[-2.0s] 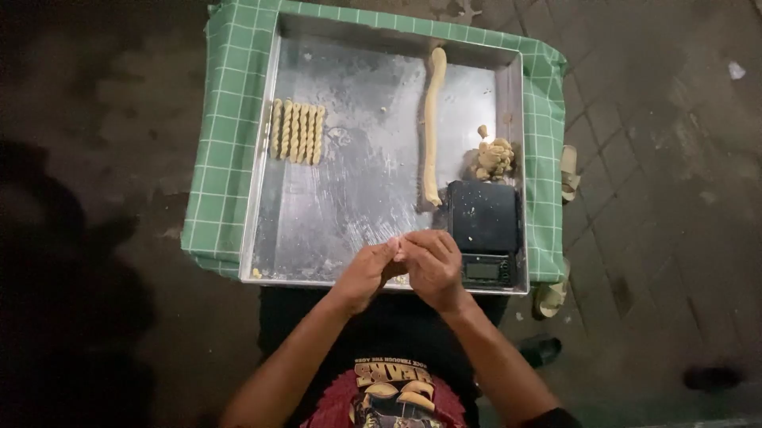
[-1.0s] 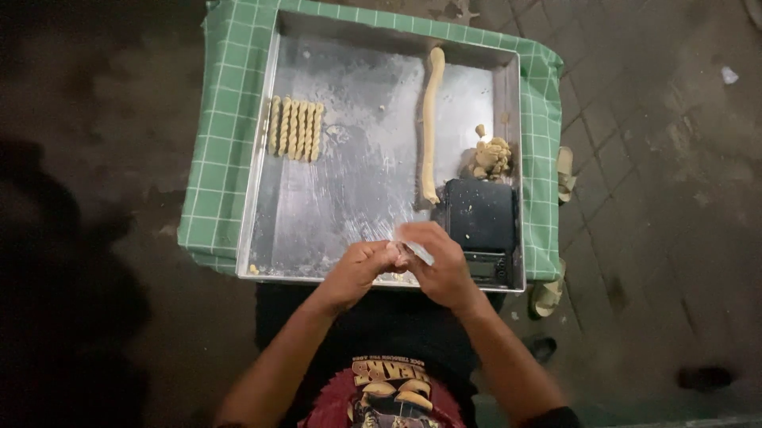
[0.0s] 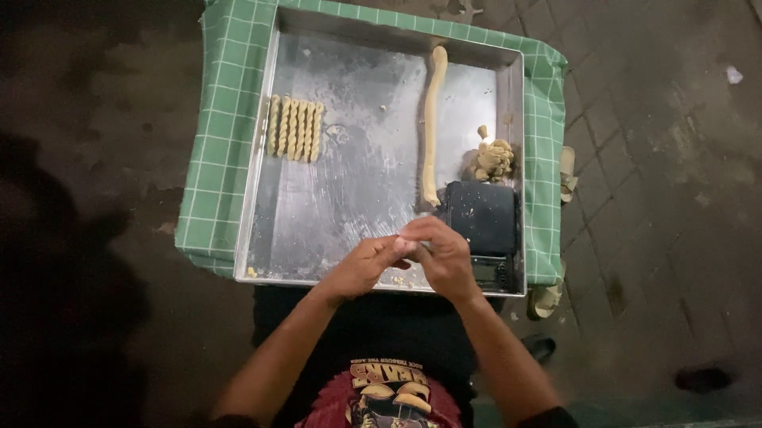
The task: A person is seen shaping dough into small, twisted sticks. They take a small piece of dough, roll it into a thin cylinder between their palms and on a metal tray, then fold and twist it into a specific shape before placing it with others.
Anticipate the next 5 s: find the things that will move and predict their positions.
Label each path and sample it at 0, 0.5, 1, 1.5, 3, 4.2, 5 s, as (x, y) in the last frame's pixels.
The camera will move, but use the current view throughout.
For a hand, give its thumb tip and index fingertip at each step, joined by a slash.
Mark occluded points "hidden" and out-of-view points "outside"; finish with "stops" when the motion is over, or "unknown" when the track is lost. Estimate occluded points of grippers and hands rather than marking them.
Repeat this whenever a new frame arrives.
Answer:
small piece of dough: (405, 245) (402, 245) (398, 247) (404, 258) (404, 272) (398, 255) (396, 251)
left hand: (401, 244)/(417, 252) (396, 237)/(414, 244) (393, 244)/(409, 258) (402, 257)/(422, 259) (404, 269)/(416, 275) (398, 259)/(417, 261) (392, 253)/(415, 253)
right hand: (405, 244)/(406, 233) (406, 243)/(405, 241) (400, 258)/(399, 239) (408, 258)/(403, 249) (402, 278)/(392, 258) (402, 254)/(401, 243) (405, 262)/(403, 246)

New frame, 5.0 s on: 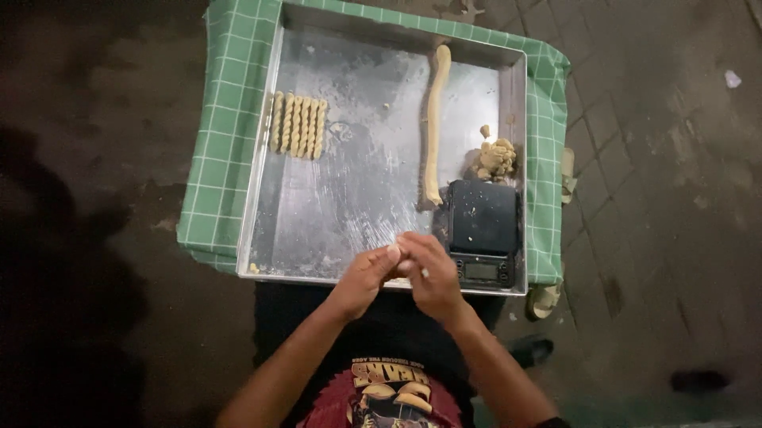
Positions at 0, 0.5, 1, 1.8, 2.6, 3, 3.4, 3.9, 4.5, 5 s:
small piece of dough: (396, 250) (400, 264) (396, 248) (397, 262) (401, 266) (397, 256) (399, 271) (399, 261) (402, 264) (402, 271)
left hand: (393, 251)/(416, 252) (405, 260)/(414, 275) (394, 252)/(412, 265) (396, 254)/(407, 275) (398, 260)/(413, 276) (394, 255)/(416, 262) (402, 264)/(418, 271) (392, 255)/(410, 261) (397, 264)/(419, 265) (405, 265)/(422, 270)
right hand: (406, 260)/(404, 244) (398, 265)/(393, 248) (400, 254)/(399, 244) (397, 264)/(397, 253) (405, 268)/(406, 252) (406, 262)/(404, 245) (399, 284)/(397, 253) (402, 266)/(404, 255) (404, 263)/(405, 256) (403, 270)/(401, 262)

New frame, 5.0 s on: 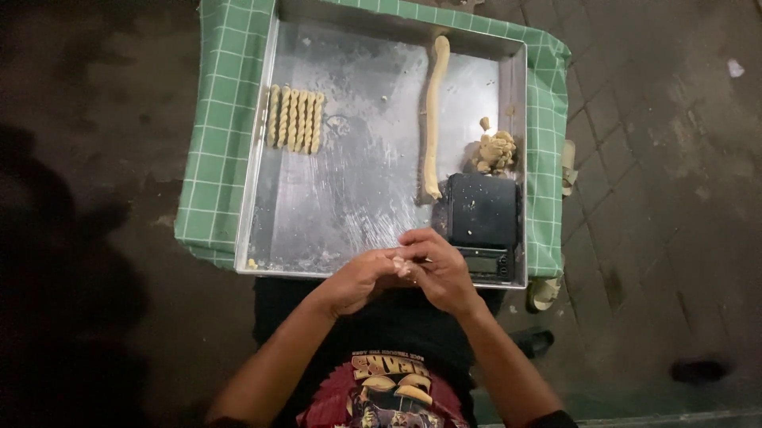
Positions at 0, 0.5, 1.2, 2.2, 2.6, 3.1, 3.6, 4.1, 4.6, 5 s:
small piece of dough: (401, 265) (402, 261) (402, 261) (402, 259) (402, 265) (407, 271) (403, 250) (402, 257) (405, 264) (397, 259)
left hand: (405, 259)/(422, 263) (398, 253)/(409, 271) (393, 252)/(415, 262) (396, 257)/(417, 267) (391, 259)/(412, 270) (409, 267)/(425, 277) (396, 248)/(416, 254) (401, 259)/(419, 256) (399, 259)/(415, 271) (399, 257)/(419, 261)

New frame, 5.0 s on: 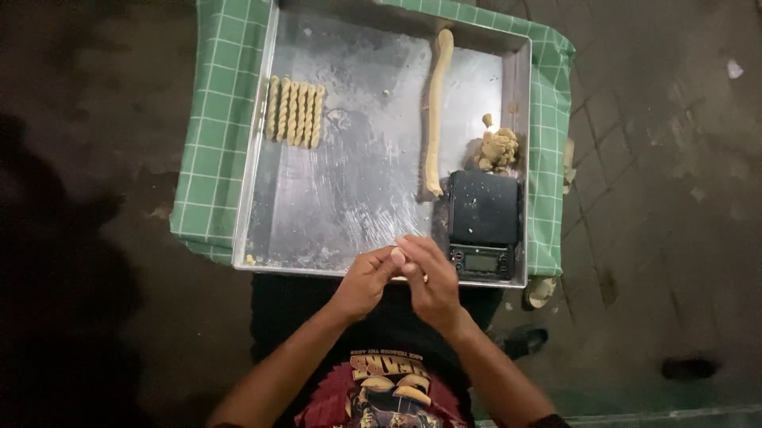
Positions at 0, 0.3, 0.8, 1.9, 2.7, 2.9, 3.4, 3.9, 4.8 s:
small piece of dough: (399, 254) (402, 258) (398, 252) (397, 261) (406, 264) (405, 257) (410, 265) (410, 252) (409, 266)

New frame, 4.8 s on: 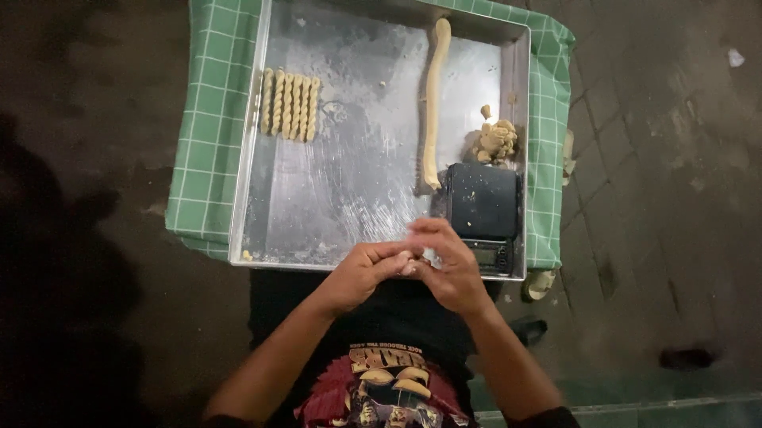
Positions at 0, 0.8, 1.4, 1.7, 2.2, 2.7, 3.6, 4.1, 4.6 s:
left hand: (403, 259)/(419, 251) (403, 269)/(413, 279) (396, 241)/(416, 252) (390, 233)/(395, 197) (363, 190)/(367, 150) (394, 243)/(388, 171) (383, 215)/(389, 151) (393, 195)/(374, 142) (405, 239)/(399, 180)
right hand: (409, 265)/(412, 245) (406, 274)/(401, 256) (397, 252)/(402, 235) (410, 219)/(399, 167) (409, 257)/(393, 186) (418, 199)/(412, 158) (419, 233)/(410, 169) (425, 239)/(405, 172) (420, 219)/(426, 153)

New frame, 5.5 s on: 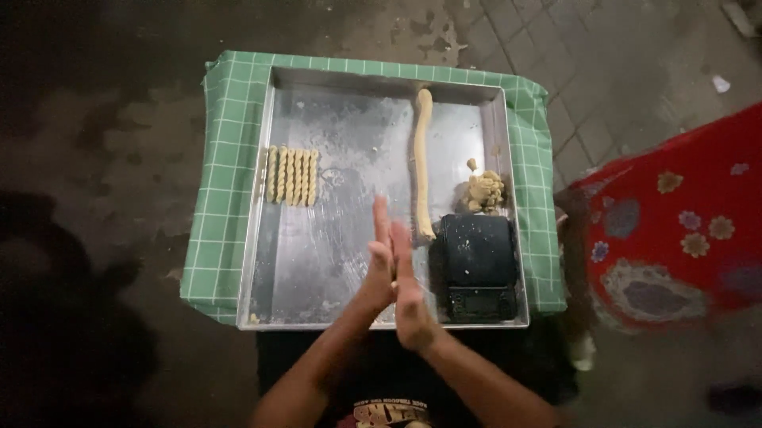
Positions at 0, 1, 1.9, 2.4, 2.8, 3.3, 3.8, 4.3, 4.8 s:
small piece of dough: hidden hidden (367, 266) (384, 253) (380, 250) (374, 248) (373, 245) (372, 241) (371, 238)
left hand: (370, 249)/(377, 203) (383, 265)/(378, 217) (330, 249)/(381, 232) (345, 270)/(334, 247) (373, 260)/(372, 256) (368, 292)/(370, 252) (374, 285)/(377, 239) (368, 273)/(373, 228) (360, 271)/(357, 221)
right hand: (419, 279)/(407, 227) (404, 283)/(400, 220) (383, 277)/(381, 261) (399, 273)/(396, 252) (391, 254)/(387, 248) (382, 296)/(387, 255) (380, 284)/(383, 237) (378, 267)/(383, 230) (368, 254)/(381, 217)

